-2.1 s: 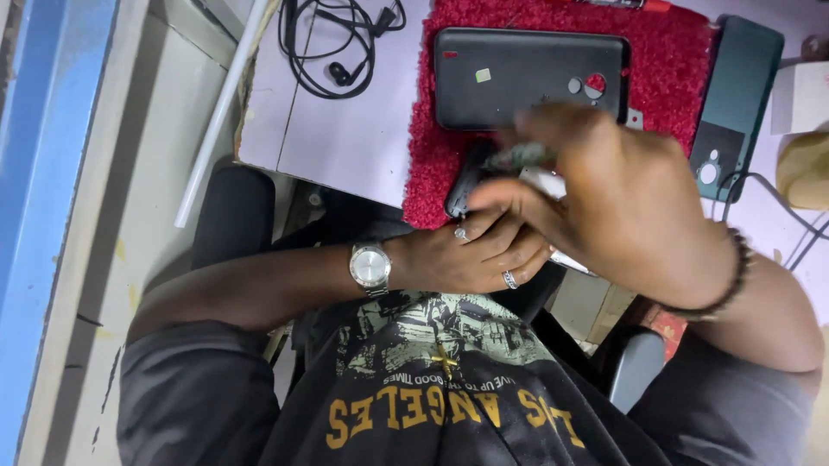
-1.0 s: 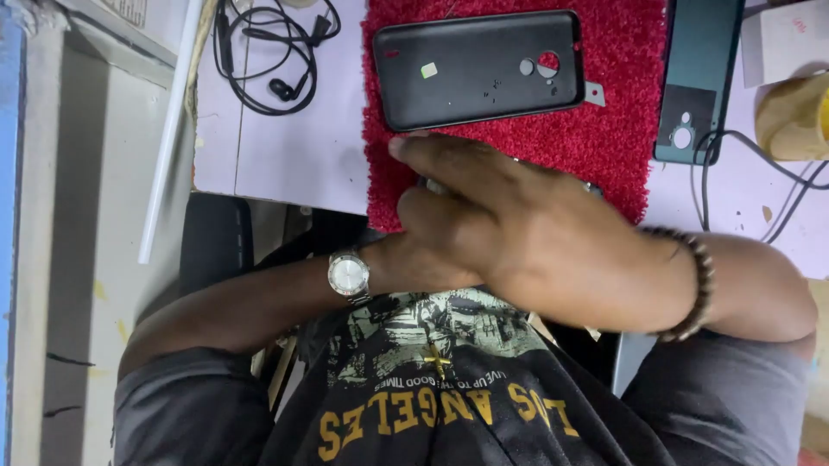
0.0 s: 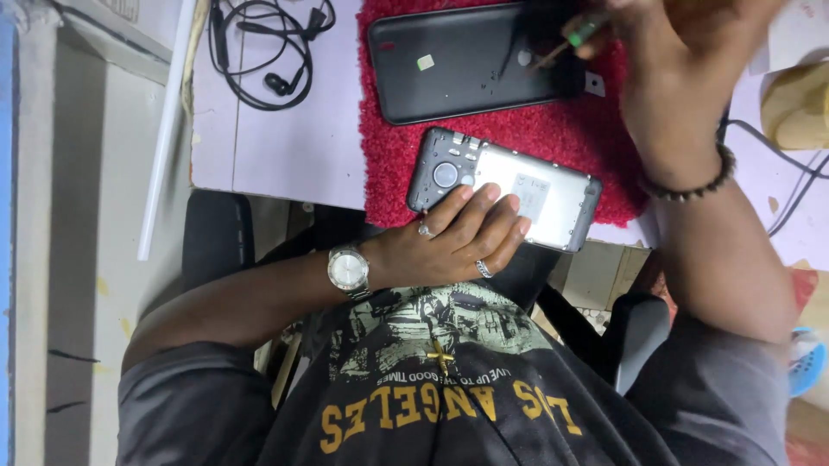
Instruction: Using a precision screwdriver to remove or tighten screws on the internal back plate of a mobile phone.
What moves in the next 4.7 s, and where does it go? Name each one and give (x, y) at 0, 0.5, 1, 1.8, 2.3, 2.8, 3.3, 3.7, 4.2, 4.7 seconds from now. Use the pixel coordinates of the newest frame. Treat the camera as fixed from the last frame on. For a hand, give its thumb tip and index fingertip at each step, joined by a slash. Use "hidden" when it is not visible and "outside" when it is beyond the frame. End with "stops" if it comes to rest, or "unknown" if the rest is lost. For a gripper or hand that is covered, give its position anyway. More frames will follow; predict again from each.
green precision screwdriver: (589, 28) (561, 30) (563, 30) (562, 52) (551, 63) (567, 90) (523, 131) (496, 138) (499, 147) (453, 229)
left hand: (511, 228)/(525, 222) (515, 226)/(527, 220) (515, 228)/(528, 218) (511, 231)/(524, 218) (515, 231)/(522, 222) (507, 254)/(522, 255) (512, 266)/(532, 254) (509, 266)/(535, 251) (510, 267)/(534, 254) (506, 250)/(512, 234)
right hand: outside/(616, 8) outside outside (558, 41)/outside (546, 55)/outside (554, 74)/(669, 1) (502, 136)/(598, 76) (468, 151)/(545, 94) (470, 161)/(562, 88) (435, 271)/(462, 221)

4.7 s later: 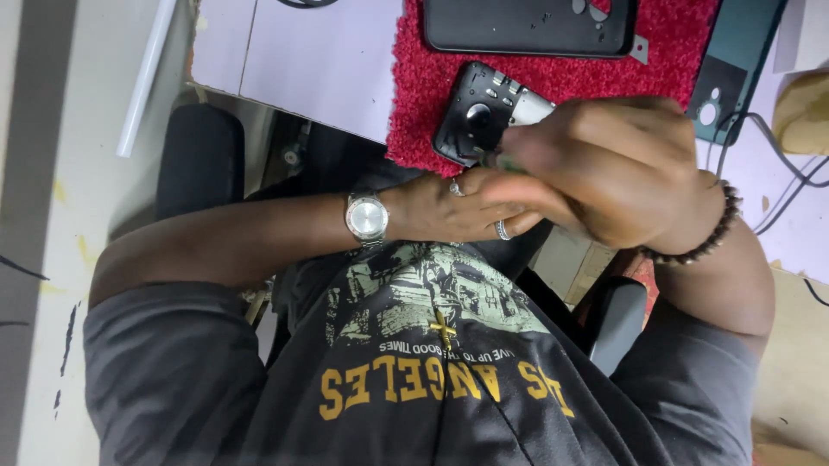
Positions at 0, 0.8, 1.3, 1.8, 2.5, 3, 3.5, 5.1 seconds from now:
green precision screwdriver: (510, 162) (509, 160) (508, 159) (486, 167) (516, 169) (663, 11) outside outside
phone with exposed silver back plate: (525, 140) (536, 140) (534, 136) (528, 137) (529, 136) (537, 143) (503, 145) (485, 131)
left hand: (518, 214)/(529, 198) (499, 202)/(531, 217) (522, 196)/(557, 199) (507, 197)/(536, 204) (510, 198)/(539, 205) (539, 200)/(564, 188) (508, 198)/(562, 138) (524, 181)/(542, 119)
right hand: (479, 208)/(526, 151) (495, 207)/(479, 174) (516, 195)/(515, 131) (500, 213)/(490, 177) (510, 182)/(526, 168) (646, 24)/outside outside outside

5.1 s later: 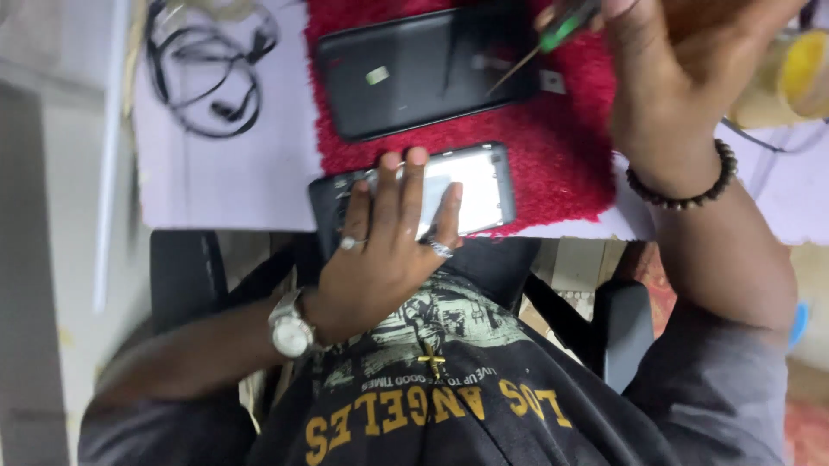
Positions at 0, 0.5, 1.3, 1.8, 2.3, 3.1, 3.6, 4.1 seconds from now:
green precision screwdriver: (573, 22) (601, 54) (584, 53) (583, 56) (589, 57) (559, 99) (531, 138) (531, 128)
left hand: (468, 231)/(456, 185) (458, 210)/(460, 179) (456, 200)/(458, 178) (462, 205)/(458, 178) (463, 207)/(458, 177) (447, 204)/(456, 184) stops
right hand: outside (602, 66)/outside (572, 69)/outside (575, 69)/outside (573, 72)/outside (530, 123)/(564, 30) (504, 167)/(515, 105) (493, 157)/(512, 78)

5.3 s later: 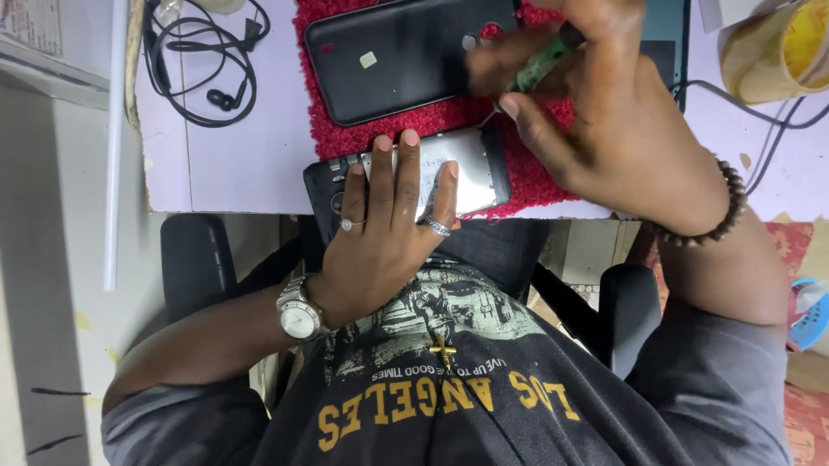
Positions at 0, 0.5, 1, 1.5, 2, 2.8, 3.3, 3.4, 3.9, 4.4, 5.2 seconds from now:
green precision screwdriver: (538, 69) outside (486, 3) (501, 1) (623, 97) (611, 121) (601, 118) stops
left hand: (443, 184)/(453, 161) (446, 177)/(454, 158) (459, 189)/(453, 158) (451, 182)/(453, 158) (443, 172)/(457, 156) (436, 173)/(456, 159) (446, 177)/(456, 159) (449, 179)/(457, 158) (445, 173)/(456, 158) (470, 201)/(483, 181) (477, 198)/(490, 179)
right hand: (499, 99)/(527, 5) outside outside outside (582, 96)/(662, 73) (594, 126)/(690, 73) (577, 124)/(679, 70) (576, 123)/(679, 69) stops

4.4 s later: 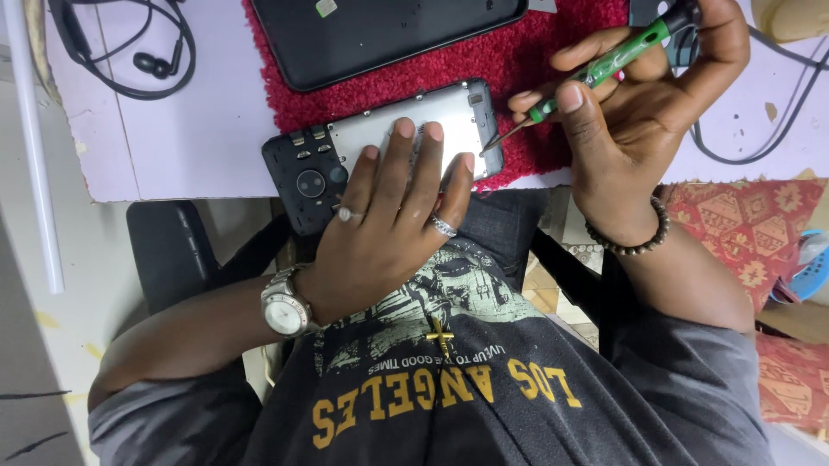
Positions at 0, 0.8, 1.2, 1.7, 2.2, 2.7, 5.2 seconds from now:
green precision screwdriver: (596, 75) (600, 79) (605, 127) (533, 171) (550, 157) (501, 177) hidden
right hand: (565, 81)/(697, 7) (568, 84)/(703, 11) (648, 110)/(602, 106) (506, 196)/(534, 160) (481, 192)/(531, 141) (484, 196)/(506, 165) unknown

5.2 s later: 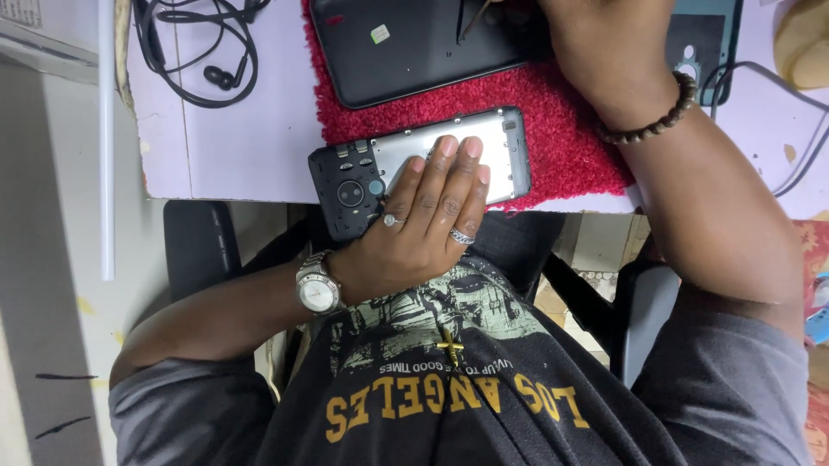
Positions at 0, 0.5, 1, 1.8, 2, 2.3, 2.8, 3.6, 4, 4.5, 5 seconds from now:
green precision screwdriver: hidden hidden (535, 29) (545, 80) (544, 82) (539, 85) (562, 85) (594, 74) (563, 115) (556, 130) (531, 144)
left hand: (477, 181)/(488, 165) (476, 193)/(489, 167) (496, 229)/(483, 169) (459, 197)/(447, 190) (455, 199)/(448, 195) (457, 198)/(445, 191) (479, 211)/(463, 153) (482, 183)/(486, 164) (482, 179)/(482, 164) (480, 174)/(482, 159) (480, 173)/(478, 158)

